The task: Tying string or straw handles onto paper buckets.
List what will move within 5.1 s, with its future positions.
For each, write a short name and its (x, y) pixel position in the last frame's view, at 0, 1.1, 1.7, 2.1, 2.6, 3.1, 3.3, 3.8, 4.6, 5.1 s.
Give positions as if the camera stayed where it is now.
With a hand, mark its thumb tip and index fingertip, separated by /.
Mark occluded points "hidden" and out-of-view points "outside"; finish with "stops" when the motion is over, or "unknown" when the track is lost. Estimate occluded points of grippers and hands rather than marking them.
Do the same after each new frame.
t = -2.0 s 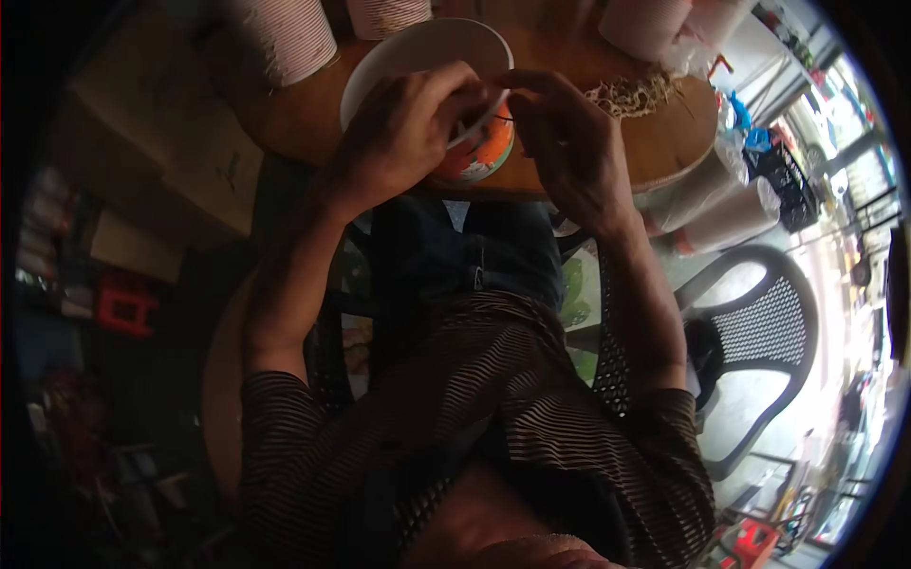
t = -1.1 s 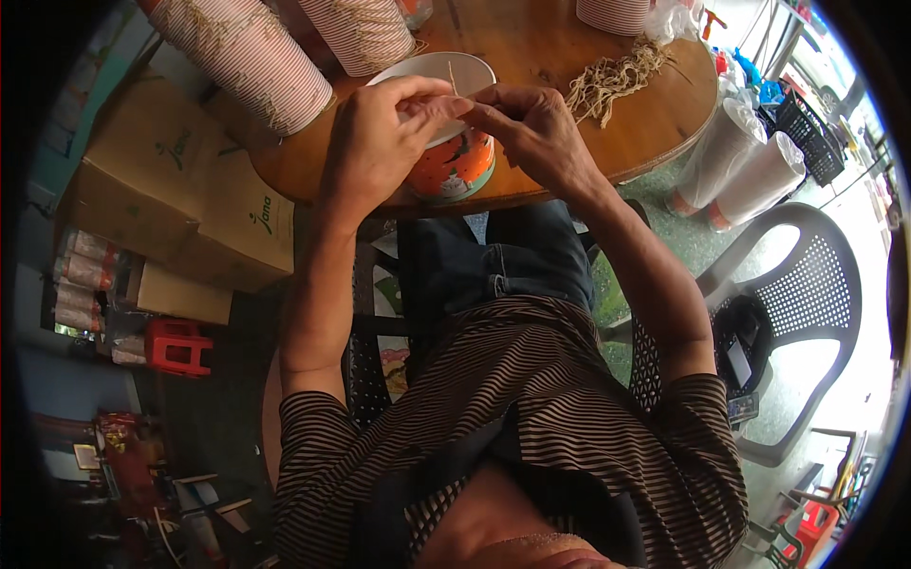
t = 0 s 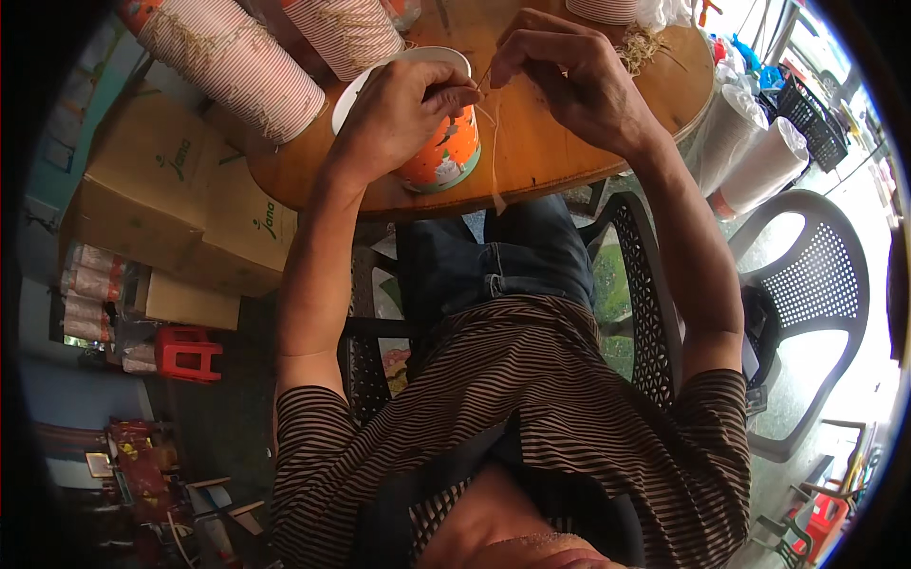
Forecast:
piece of straw string: (491, 119) (481, 112) (486, 116) (486, 114) (471, 110) (466, 105) (458, 109) (464, 104) (456, 107) (457, 110)
left hand: (476, 92)/(463, 89) (470, 83)/(469, 84) (479, 114)/(490, 91) (481, 115)/(488, 102) (465, 98)/(467, 97) (460, 94)/(459, 96) (454, 92)/(455, 93) (455, 96)/(451, 94) (450, 98)/(444, 92) (446, 101)/(445, 103)
right hand: (521, 59)/(503, 69) (492, 119)/(486, 128) (496, 121)/(483, 135) (505, 109)/(483, 120) (480, 117)/(471, 119) (467, 108)/(463, 123) (460, 117)/(459, 130) (458, 113)/(459, 117) (463, 115)/(466, 119) (466, 113)/(467, 118)

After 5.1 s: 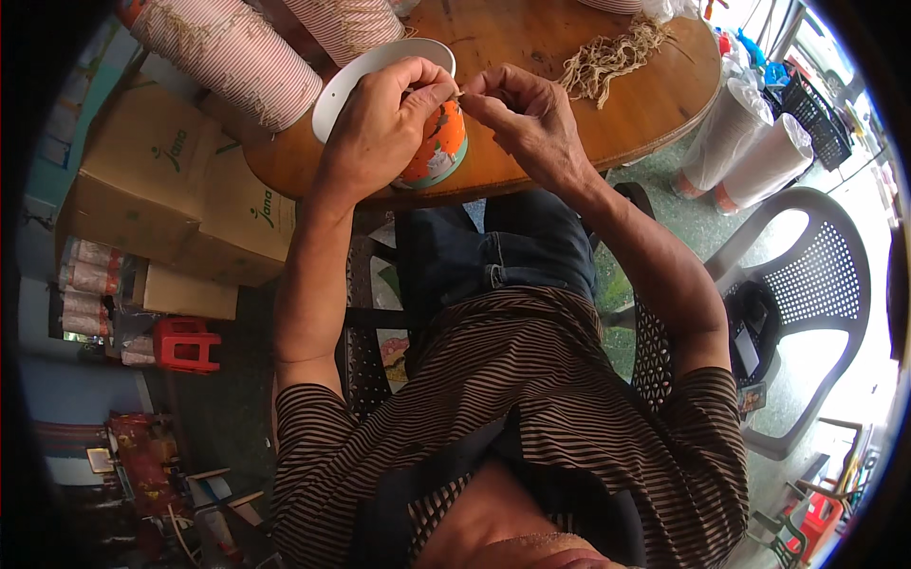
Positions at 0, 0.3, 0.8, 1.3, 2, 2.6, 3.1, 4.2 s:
left hand: (449, 86)/(447, 89) (454, 84)/(455, 88) (445, 70)/(446, 79) (445, 73)/(444, 76) (455, 71)/(459, 66) (451, 73)/(451, 77) (446, 80)/(446, 83) (451, 90)/(451, 89)
right hand: (470, 98)/(470, 104) (466, 100)/(465, 97) (473, 105)/(455, 99) (473, 103)/(456, 90) (477, 84)/(461, 93) (476, 85)/(464, 93) (477, 84)/(462, 93) (484, 78)/(468, 97)

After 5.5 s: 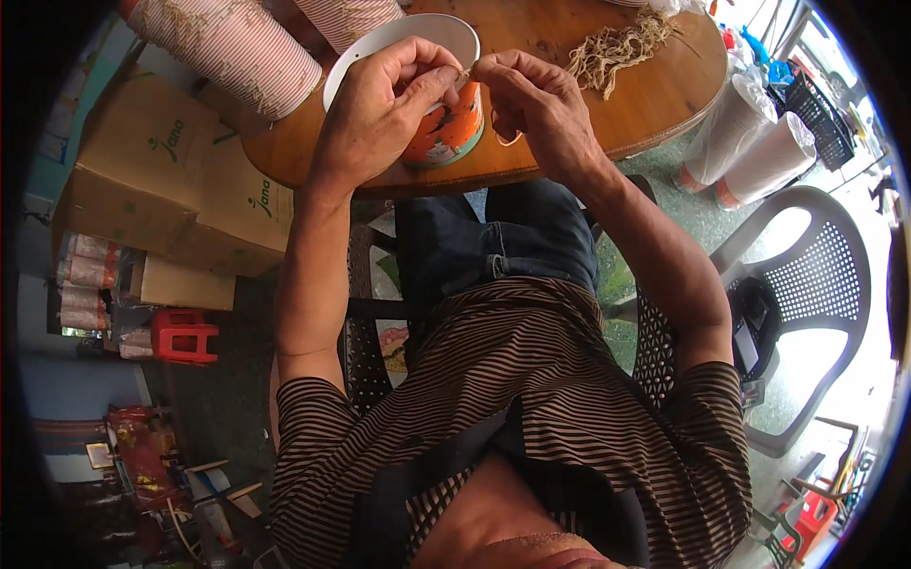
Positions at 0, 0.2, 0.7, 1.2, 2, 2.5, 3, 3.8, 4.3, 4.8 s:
piece of straw string: (468, 74) (467, 74) (466, 76) (461, 74) (458, 77) (465, 82) (470, 76) (473, 76) (479, 64) (451, 64)
left hand: (450, 70)/(456, 73) (446, 66)/(453, 73) (451, 68)/(458, 73) (449, 70)/(452, 71) (447, 77)/(451, 73) (454, 84)/(456, 79) (451, 79)/(453, 78) (455, 80)/(457, 79) (430, 67)/(439, 72) (434, 67)/(445, 66)
right hand: (492, 64)/(475, 79) (497, 61)/(477, 78) (488, 66)/(472, 82) (474, 81)/(461, 87) (473, 87)/(462, 89) (484, 75)/(465, 81) (500, 57)/(479, 70) (503, 55)/(484, 71) (519, 45)/(508, 47) (452, 80)/(455, 75)

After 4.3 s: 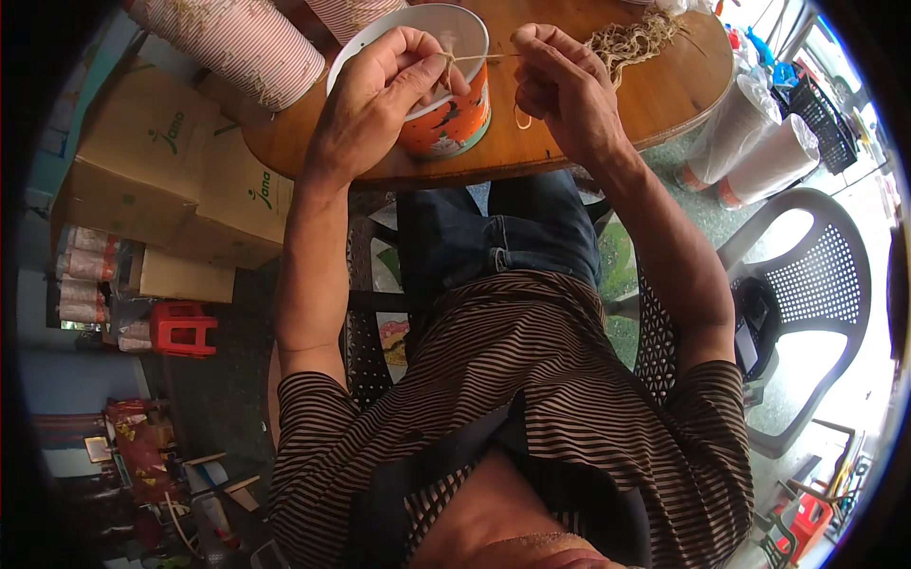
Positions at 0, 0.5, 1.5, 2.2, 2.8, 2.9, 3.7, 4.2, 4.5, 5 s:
orange and white paper bucket: (424, 83) (411, 85) (406, 85) (400, 90) (399, 92) (401, 91) (398, 91) (396, 94) (401, 93) (410, 90)
piece of straw string: (487, 57) (458, 56) (463, 88) (467, 74) (473, 58) (475, 48) (481, 86) (461, 78) (472, 80) (471, 114)
left hand: (437, 58)/(446, 64) (441, 58)/(452, 57) (440, 62)/(441, 70) (435, 66)/(438, 75) (434, 61)/(438, 73) (431, 60)/(437, 74) (451, 61)/(457, 45) (454, 58)/(440, 52) (444, 66)/(449, 52) (452, 71)/(460, 65)
right hand: (527, 38)/(516, 41) (460, 72)/(462, 67) (461, 101)/(458, 104) (480, 64)/(477, 63) (490, 54)/(489, 57) (506, 41)/(499, 49) (490, 49)/(485, 57) (477, 77)/(476, 64) (482, 73)/(479, 64) (485, 74)/(479, 69)

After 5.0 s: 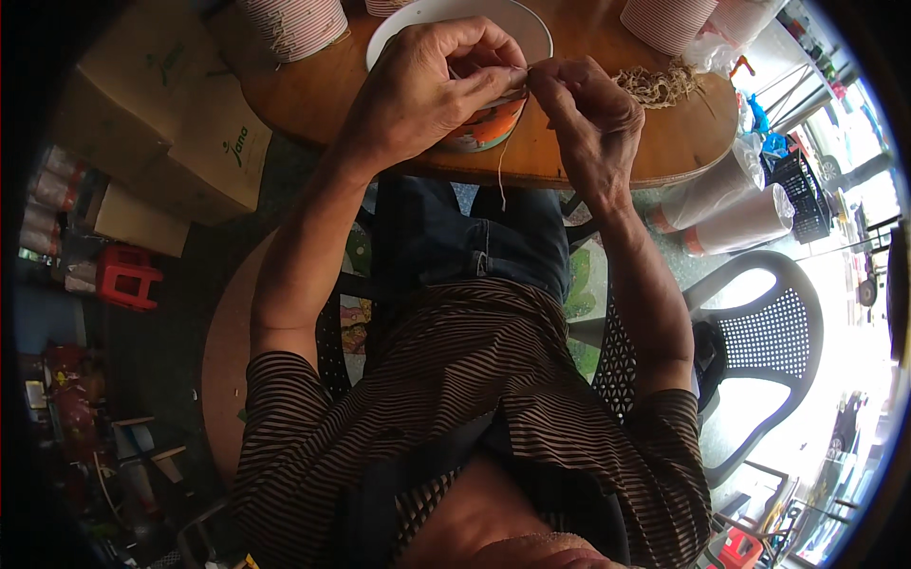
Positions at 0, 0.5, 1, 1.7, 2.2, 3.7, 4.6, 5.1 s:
left hand: (512, 70)/(520, 66) (504, 68)/(505, 67) (512, 63)/(518, 60) (519, 93)/(527, 56) (518, 65)/(511, 43) (505, 82)/(511, 77) (505, 59)/(496, 63) (510, 64)/(501, 69)
right hand: (539, 83)/(533, 76) (551, 71)/(537, 62) (546, 69)/(535, 70) (532, 77)/(525, 72) (550, 65)/(533, 70) (563, 60)/(554, 46) (553, 71)/(550, 61) (556, 71)/(556, 66)

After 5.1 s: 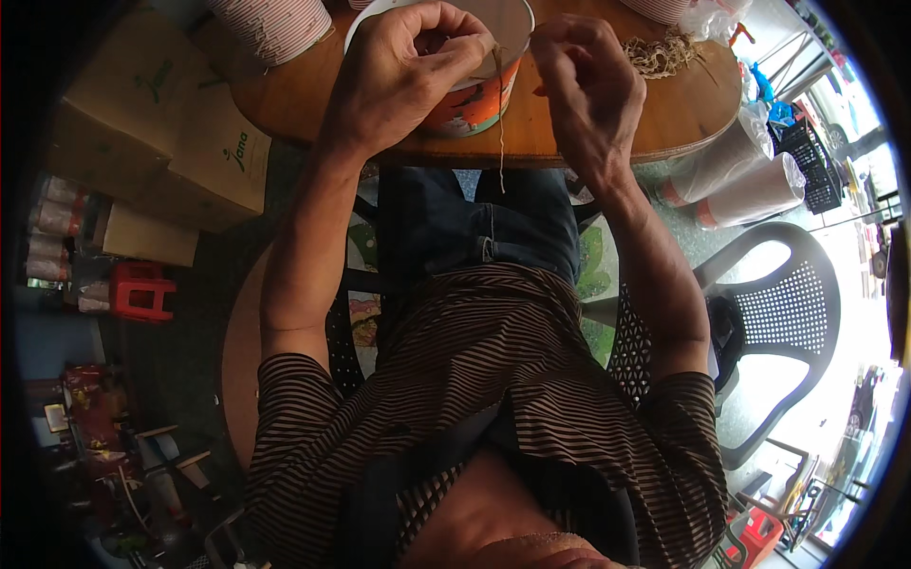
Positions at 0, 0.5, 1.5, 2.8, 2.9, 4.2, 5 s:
left hand: (487, 42)/(479, 48) (474, 24)/(472, 22) (484, 62)/(487, 54) (493, 45)/(489, 46) stops
right hand: (537, 44)/(537, 38) (520, 50)/(517, 51) (511, 57)/(508, 50) (518, 54)/(521, 37) (518, 56)/(519, 39) (524, 50)/(515, 48) (532, 35)/(521, 44)

